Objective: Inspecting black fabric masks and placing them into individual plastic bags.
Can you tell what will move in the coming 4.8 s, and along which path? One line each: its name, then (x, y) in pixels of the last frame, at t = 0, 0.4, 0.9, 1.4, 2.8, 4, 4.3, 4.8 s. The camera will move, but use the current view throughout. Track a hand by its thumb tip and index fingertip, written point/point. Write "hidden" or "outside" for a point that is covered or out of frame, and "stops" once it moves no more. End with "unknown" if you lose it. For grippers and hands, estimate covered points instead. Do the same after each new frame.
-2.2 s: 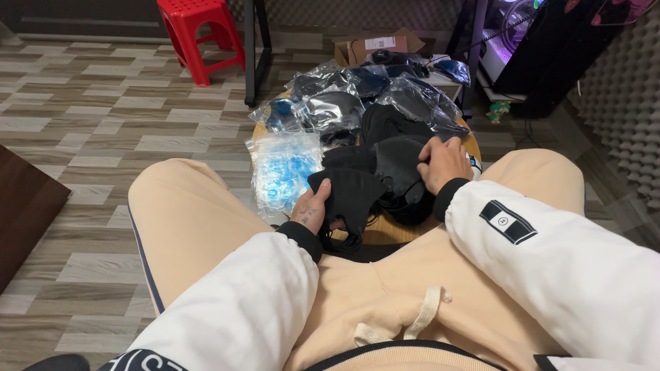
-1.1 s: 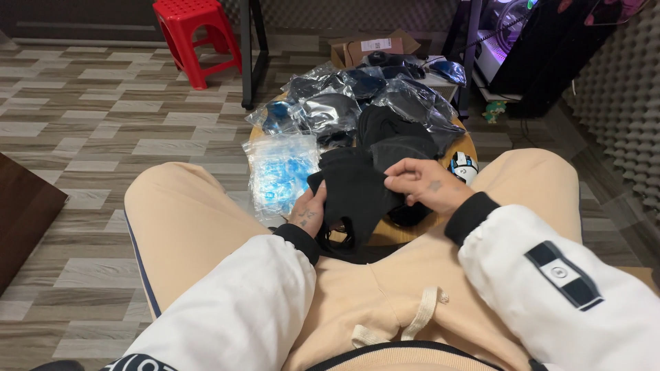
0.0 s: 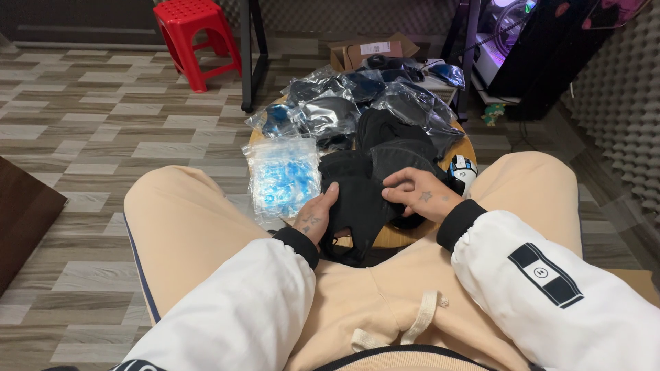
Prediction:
black fabric mask: (360, 201) (357, 200) (356, 201) (348, 200) (346, 197) hidden hidden hidden
black fabric mask: (402, 159) (402, 159) (402, 159) (400, 160) (407, 158) (354, 190) (354, 195) (358, 197)
left hand: (347, 179)/(335, 192) (321, 157)/(344, 157) (322, 160)/(346, 159) (342, 181)/(330, 189) (335, 181)/(321, 189) (340, 178)/(339, 185) (326, 150)/(334, 174) (350, 177)/(335, 184)
right hand: (384, 195)/(387, 186) (381, 188)/(378, 201) (377, 187)/(374, 201) (392, 180)/(394, 182) (431, 149)/(426, 138) (380, 181)/(383, 179) (381, 181)/(384, 177) (378, 184)/(380, 187)

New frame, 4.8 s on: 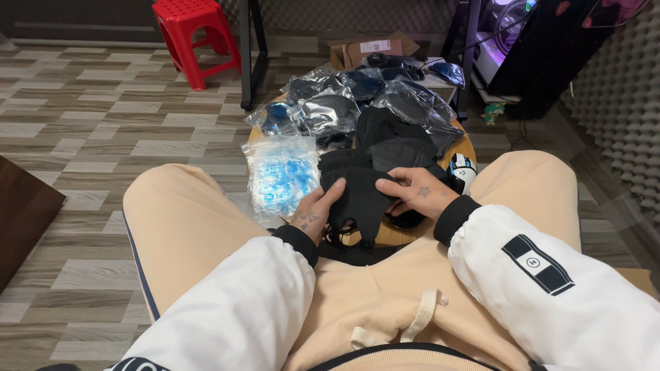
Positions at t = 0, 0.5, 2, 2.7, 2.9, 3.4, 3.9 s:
stack of black fabric masks: (359, 199) (379, 183) (386, 194) (393, 154) (406, 132) (401, 161) (397, 163)
black fabric mask: (359, 197) (379, 181) (386, 194) (393, 154) (406, 132) (401, 161) (397, 163)
clear plastic bag: (283, 176) (283, 176) (287, 172) (312, 176) (333, 178) (355, 187) (357, 187)
left hand: (350, 177)/(335, 184) (352, 179)/(345, 181) (277, 167)/(264, 157) (316, 151)/(309, 152) (339, 171)/(327, 173) (367, 185)/(360, 175) (363, 170)/(363, 167)
right hand: (379, 184)/(380, 187) (377, 183)/(380, 185) (389, 190)/(391, 186) (401, 154)/(404, 153) (412, 135)/(416, 129) (401, 166)/(394, 157) (412, 163)/(410, 157)

